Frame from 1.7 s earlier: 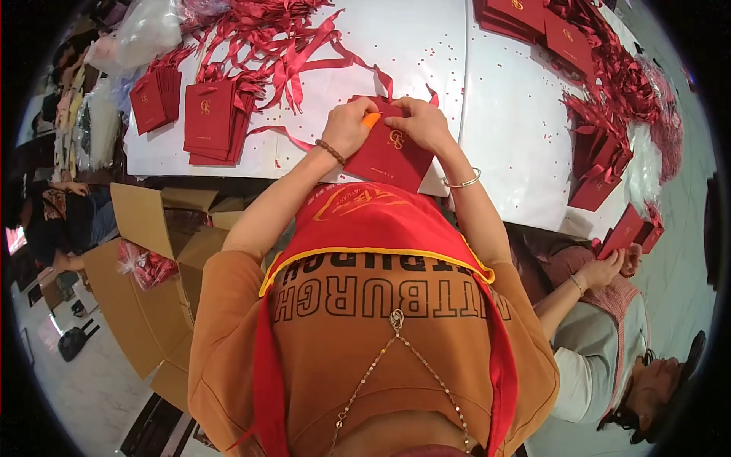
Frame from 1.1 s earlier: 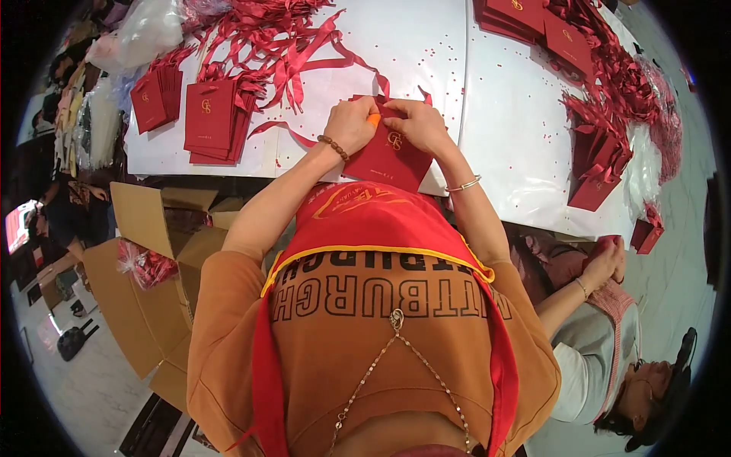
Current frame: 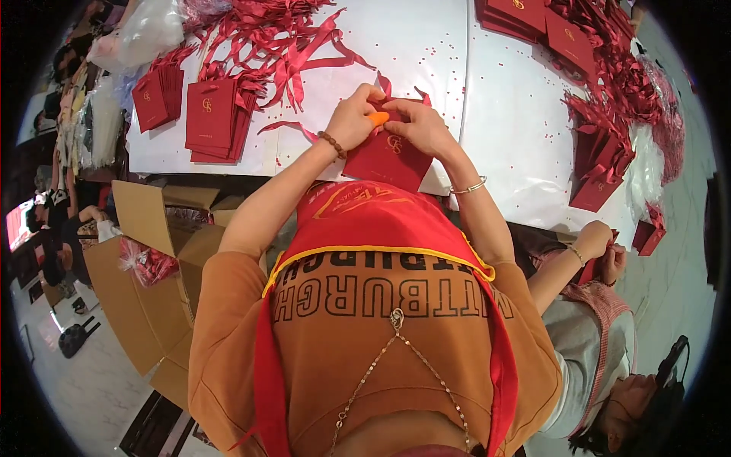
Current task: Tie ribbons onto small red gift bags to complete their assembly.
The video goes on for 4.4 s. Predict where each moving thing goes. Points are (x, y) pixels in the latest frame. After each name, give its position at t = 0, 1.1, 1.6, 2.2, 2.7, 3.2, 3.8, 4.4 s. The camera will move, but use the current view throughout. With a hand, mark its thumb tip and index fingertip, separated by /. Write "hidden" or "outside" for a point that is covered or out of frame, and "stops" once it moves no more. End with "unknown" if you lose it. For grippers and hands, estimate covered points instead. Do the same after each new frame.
red satin ribbon: (306, 134) (353, 123) (317, 125) (369, 117) (355, 122) (343, 129) (343, 132) (368, 152)
left hand: (385, 113)/(382, 106) (343, 111)/(343, 98) (263, 141)/(268, 126) (379, 112)/(381, 107) (408, 132)/(413, 121) (398, 125)/(394, 122) (397, 125)/(398, 115) (397, 127)/(399, 115)
right hand: (387, 125)/(385, 109) (385, 125)/(392, 114) (386, 123)/(393, 111) (412, 133)/(415, 119) (417, 128)/(422, 120) (412, 130)/(415, 115) (412, 129)/(413, 114) (410, 127)/(407, 115)

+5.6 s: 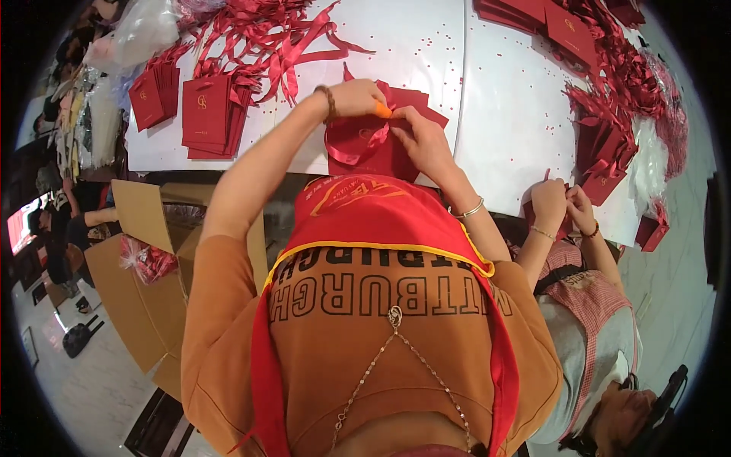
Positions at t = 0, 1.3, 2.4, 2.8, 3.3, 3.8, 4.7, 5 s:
red gift bag with gold logo: (372, 144) (370, 143) (370, 144) (365, 142) (337, 119) (210, 107) (198, 109) (198, 109)
red satin ribbon: (352, 154) (356, 144) (358, 146) (363, 107) (352, 85) hidden hidden hidden
red gift bag with gold logo: hidden hidden hidden (430, 122) (430, 122) (401, 134) (394, 134) (394, 135)
red satin ribbon: hidden hidden hidden hidden hidden hidden (310, 81) (313, 99)
left hand: (386, 112)/(379, 115) (385, 91)/(389, 88) (399, 94)/(398, 86) (371, 40)/(372, 29) (333, 89)/(317, 68) (194, 91)/(179, 87) (319, 115)/(325, 103) (321, 126)/(338, 118)
right hand: (396, 130)/(398, 114) (394, 129)/(396, 111) (390, 134)/(389, 113) (390, 135)/(391, 107) (375, 93)/(381, 88) (378, 112)/(378, 106) (398, 107)/(396, 104) (395, 104)/(392, 88)

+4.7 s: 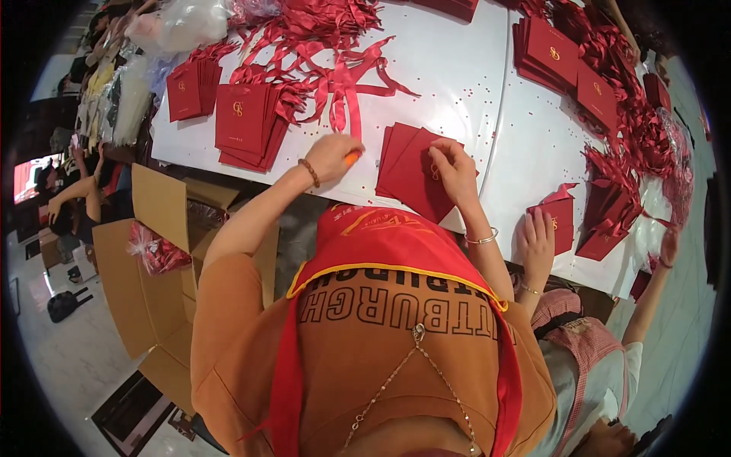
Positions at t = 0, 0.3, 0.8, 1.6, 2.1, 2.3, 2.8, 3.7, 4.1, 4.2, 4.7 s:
red satin ribbon: (353, 112) (357, 133) (341, 116) (337, 113) (337, 110) (336, 109) (357, 118) (344, 139) (354, 147) (356, 171) (348, 155)
left hand: (357, 147)/(364, 136) (362, 160)/(377, 155) (364, 148)/(362, 136) (354, 143)/(355, 139) (354, 140)/(352, 137) (352, 139)/(354, 134) (337, 118)/(351, 109) (334, 137)/(332, 127) (354, 144)/(365, 124) (385, 156)/(395, 148) (391, 140)/(392, 130)
right hand: (433, 153)/(431, 149) (431, 150)/(430, 134) (435, 151)/(440, 135) (415, 159)/(423, 145) (411, 162)/(420, 147) (412, 161)/(420, 145) (411, 161)/(419, 145) (414, 159)/(422, 146) stops

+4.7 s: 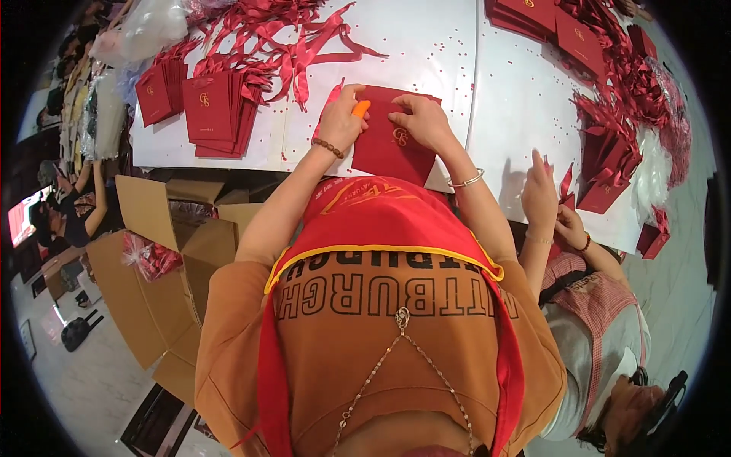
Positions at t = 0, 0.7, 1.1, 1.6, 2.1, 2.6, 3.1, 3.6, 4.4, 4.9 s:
red satin ribbon: (321, 126) (319, 128) (322, 129) (321, 135) (324, 134) (334, 158) (342, 133) (365, 115) (379, 102) (378, 100)
left hand: (364, 104)/(364, 93) (378, 113)/(373, 115) (379, 116)/(374, 119) (383, 114)/(376, 114) (381, 113)/(375, 106) (376, 116)/(372, 116) (346, 73)/(334, 75) (373, 95)/(367, 92) (402, 119)/(400, 116) (406, 125)/(406, 111)
right hand: (391, 115)/(394, 104) (390, 116)/(392, 104) (390, 117)/(390, 104) (394, 117)/(394, 102) (390, 121)/(391, 110) (386, 128)/(387, 120) (389, 119)/(392, 106) (382, 119)/(387, 106) (413, 128)/(418, 117) (415, 128)/(414, 114)

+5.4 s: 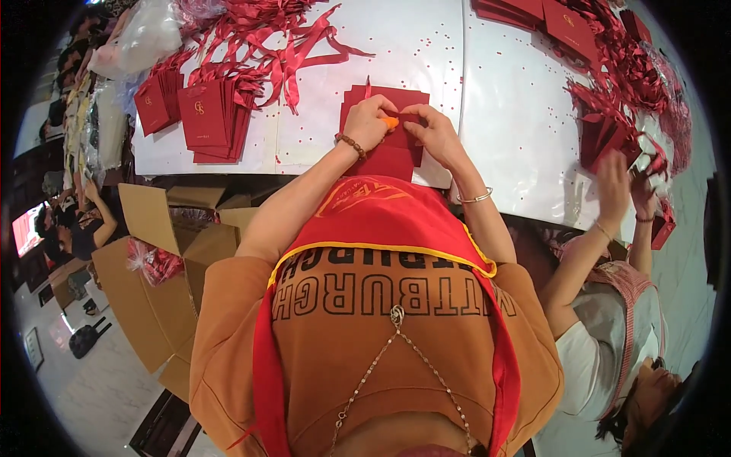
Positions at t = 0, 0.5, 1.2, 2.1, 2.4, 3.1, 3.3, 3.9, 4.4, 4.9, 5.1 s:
red gift bag with gold logo: (382, 147) (382, 150) (381, 149) (371, 150) (373, 149) (370, 147) (370, 149) (362, 142) (392, 130) (390, 136) (390, 137)
red satin ribbon: (367, 97) (359, 125) (358, 128) (353, 140) (358, 135) (357, 124) (358, 126) (379, 115) (373, 84) (370, 91) (366, 91)
red satin ribbon: hidden hidden hidden hidden hidden hidden hidden hidden (292, 81) (308, 83) (292, 97)
left hand: (393, 121)/(393, 113) (393, 123)/(390, 107) (392, 122)/(392, 107) (393, 115)/(382, 118) (394, 103)/(389, 106) (379, 91)/(378, 98) (381, 88)/(380, 96) (381, 104)/(391, 87) (353, 87)/(350, 83) (324, 91)/(318, 91) (313, 114)/(303, 113)
right hand: (407, 127)/(404, 114) (407, 128)/(406, 115) (406, 129)/(404, 116) (399, 131)/(400, 118) (401, 132)/(403, 120) (395, 136)/(396, 123) (392, 136)/(394, 122) (400, 126)/(409, 116) (424, 106)/(425, 94) (406, 119)/(409, 111) (381, 124)/(377, 116)

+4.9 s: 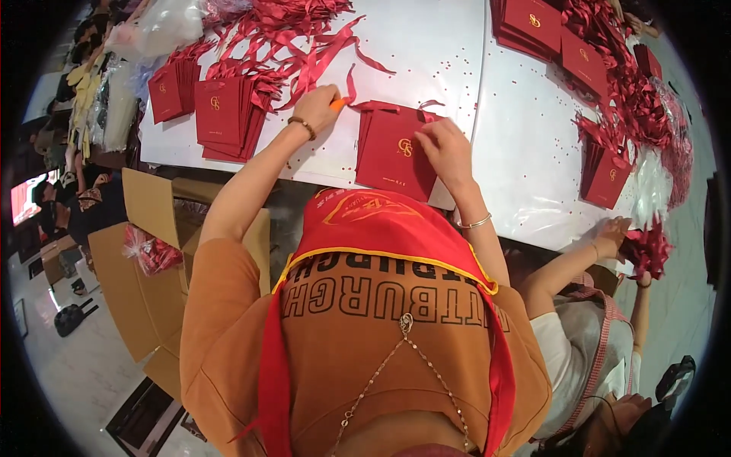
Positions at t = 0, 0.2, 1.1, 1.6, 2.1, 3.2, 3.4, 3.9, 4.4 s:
red satin ribbon: (326, 91) (309, 104) (307, 94) (333, 94) stops
left hand: (340, 101)/(334, 100) (327, 123)/(317, 120) (329, 120)/(322, 118) (383, 125)/(386, 122) (385, 125)/(386, 121) (389, 127)/(389, 123) (386, 128)/(385, 124) stops
right hand: (418, 139)/(422, 131) (394, 141)/(391, 133) (399, 127)/(404, 114) (397, 130)/(400, 117) stops

